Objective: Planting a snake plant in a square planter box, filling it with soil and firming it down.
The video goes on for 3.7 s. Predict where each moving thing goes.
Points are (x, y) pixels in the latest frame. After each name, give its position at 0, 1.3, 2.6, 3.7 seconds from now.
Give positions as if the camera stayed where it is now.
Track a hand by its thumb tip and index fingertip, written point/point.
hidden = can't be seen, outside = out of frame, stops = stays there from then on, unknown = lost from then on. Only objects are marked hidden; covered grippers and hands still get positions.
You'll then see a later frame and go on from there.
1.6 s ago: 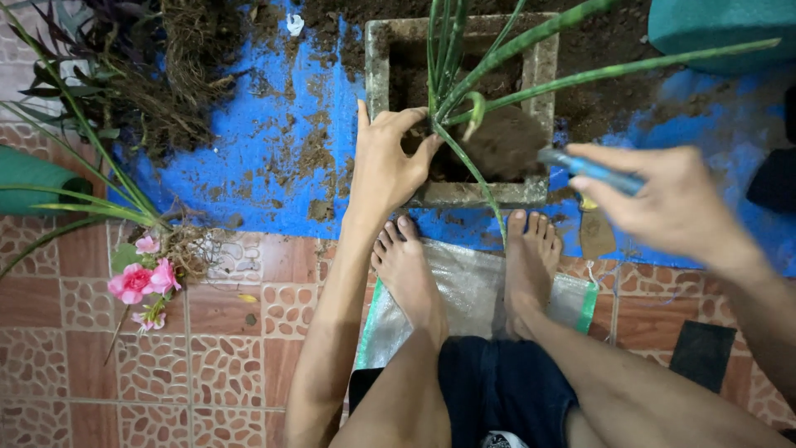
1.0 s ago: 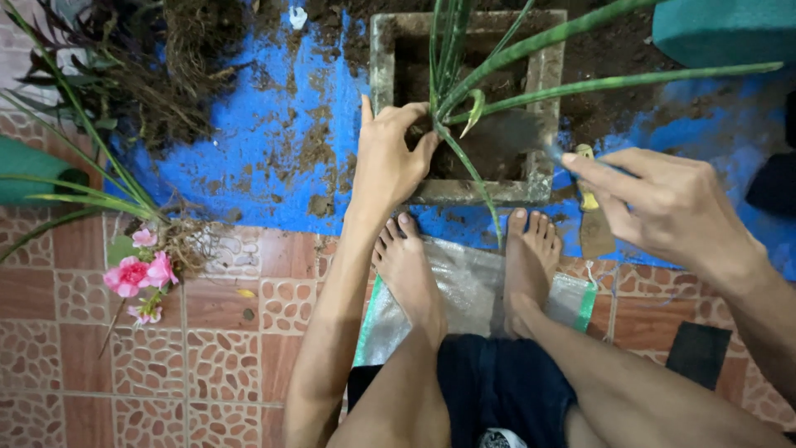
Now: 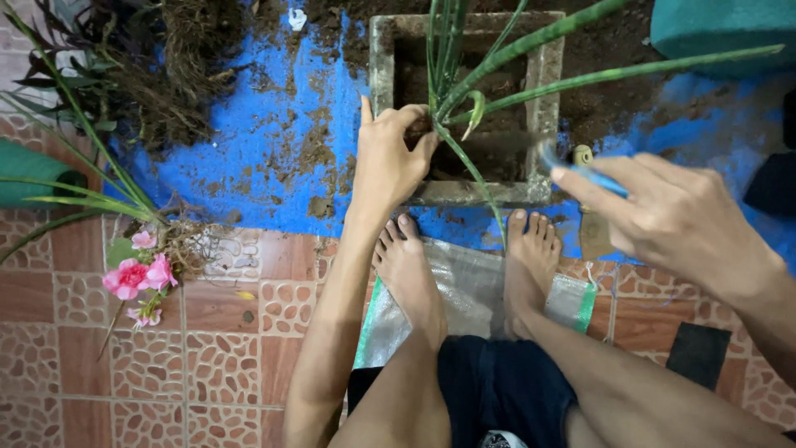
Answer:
garden trowel with blue handle: (550, 157) (577, 152) (586, 88) (593, 73)
left hand: (437, 133)/(433, 117) (438, 133)/(434, 116) (427, 140)/(429, 87) (402, 128)/(408, 62)
right hand: (628, 188)/(560, 175) (656, 210)/(591, 178) (573, 126)/(599, 86) (598, 99)/(615, 81)

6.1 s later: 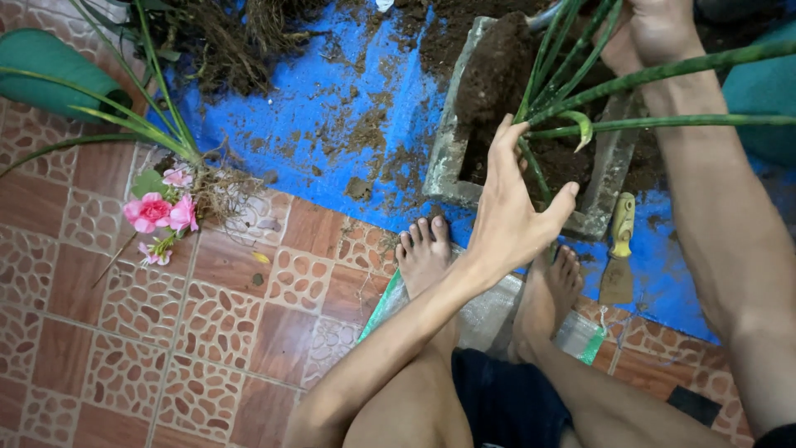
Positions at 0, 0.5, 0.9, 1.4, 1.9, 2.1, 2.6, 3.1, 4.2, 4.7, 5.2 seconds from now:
garden trowel with blue handle: hidden hidden hidden (651, 23) (611, 39) (603, 40) (574, 32) (529, 18) hidden (708, 85) (702, 52)
snake plant with long cylindrical leaves: (557, 106) (557, 104) (556, 111) (553, 111) (541, 111) (547, 108) (549, 107) (551, 103) (565, 119) (559, 116) (558, 111)
left hand: (573, 187)/(529, 126) (572, 192)/(529, 126) (569, 191)/(517, 121) (566, 184)/(512, 119) (557, 190)/(504, 119) (560, 193)/(505, 117) (562, 188)/(512, 111) (567, 193)/(512, 110) (568, 188)/(522, 115) (534, 146)/(523, 119) (533, 140)/(527, 112)

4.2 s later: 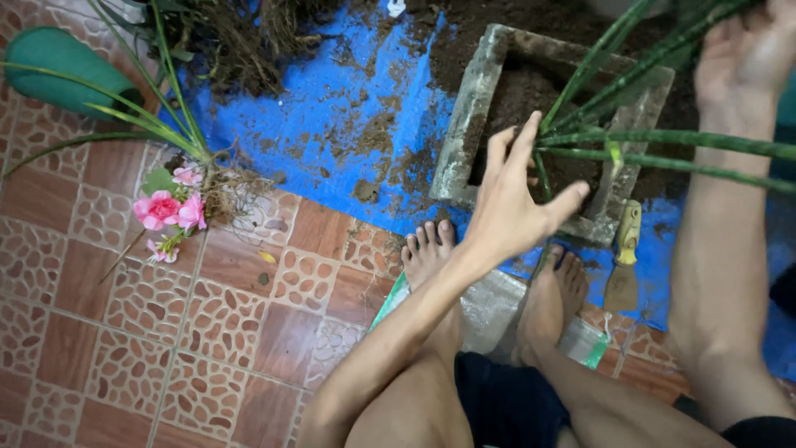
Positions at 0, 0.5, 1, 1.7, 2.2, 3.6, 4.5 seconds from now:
garden trowel with blue handle: hidden (717, 90) (712, 57) (713, 114) (727, 118) (719, 105) (738, 55)
left hand: (580, 188)/(534, 115) (546, 146)/(536, 119) (546, 140)/(539, 113) (550, 143)/(536, 115) (553, 141)/(538, 114) (547, 145)/(533, 122) (546, 145)/(531, 117)

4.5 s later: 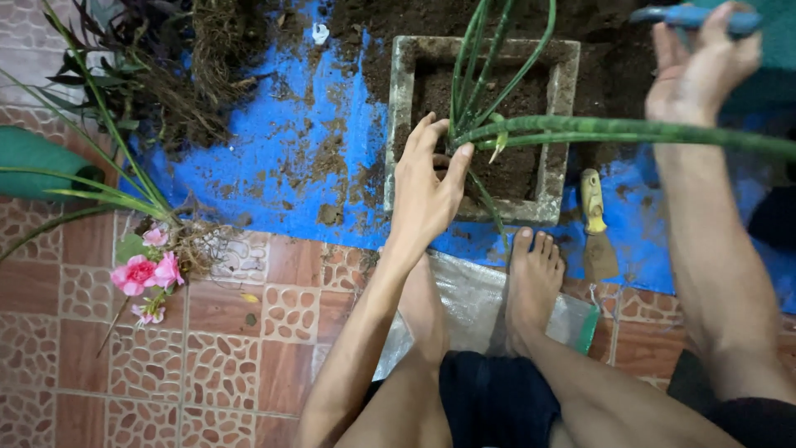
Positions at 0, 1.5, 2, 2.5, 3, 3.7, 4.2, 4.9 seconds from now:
garden trowel with blue handle: (653, 16) (558, 141) (607, 130) (576, 139) (664, 80) (598, 118) stops
left hand: (467, 149)/(452, 123) (472, 144)/(453, 122) (468, 144)/(448, 123) (472, 154)/(443, 131) (449, 186)/(433, 159) (452, 222)/(433, 168) (450, 178)/(419, 163) (475, 181)/(459, 114)
right hand: (723, 5)/(732, 3) (615, 97)/(624, 90) (665, 82)/(684, 69) (646, 107)/(671, 102) (778, 93)/(771, 82) (527, 194)/(534, 188) (536, 197)/(536, 188) (518, 167)/(483, 150)

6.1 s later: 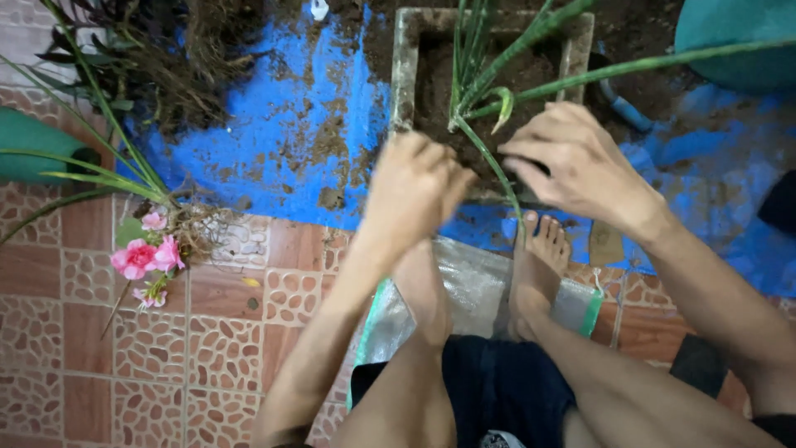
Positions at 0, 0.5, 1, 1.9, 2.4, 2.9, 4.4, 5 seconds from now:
left hand: (476, 173)/(466, 177) (496, 226)/(486, 184) (452, 199)/(438, 85) (479, 241)/(484, 174) (512, 222)/(478, 182) (448, 126)/(442, 48) (465, 133)/(453, 100) (471, 129)/(457, 96)
right hand: (508, 168)/(499, 148) (527, 162)/(490, 157) (529, 158)/(503, 143) (544, 195)/(550, 188) (595, 161)/(595, 145) (566, 115)/(587, 68) (503, 127)/(490, 79) (557, 62)/(541, 7)

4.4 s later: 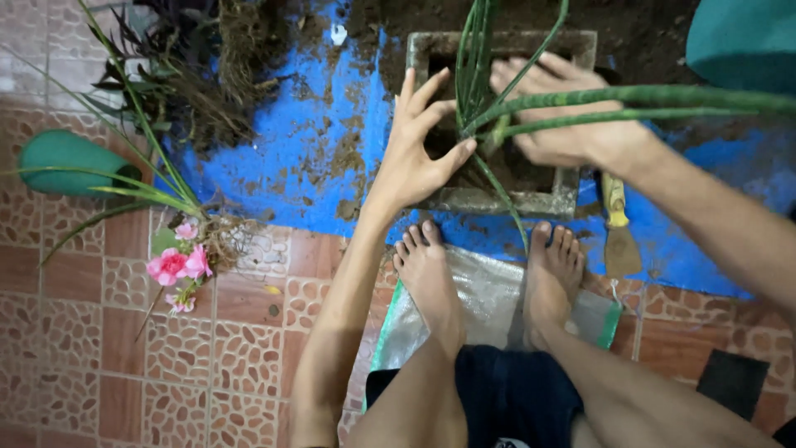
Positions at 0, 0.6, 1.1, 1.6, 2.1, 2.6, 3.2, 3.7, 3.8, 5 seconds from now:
left hand: (475, 146)/(464, 116) (480, 142)/(468, 112) (430, 81)/(445, 3) (426, 112)/(432, 73) (433, 117)/(453, 89) (421, 124)/(450, 81) (446, 128)/(472, 93) (453, 134)/(464, 100) (450, 141)/(461, 112) (464, 158)/(452, 89)
right hand: (514, 140)/(500, 95) (563, 79)/(545, 29) (528, 61)/(509, 58) (558, 81)/(539, 76) (606, 118)/(599, 83) (509, 138)/(499, 153) (551, 147)/(515, 128) (521, 126)/(485, 95) (537, 130)/(509, 101) (607, 118)/(606, 116)

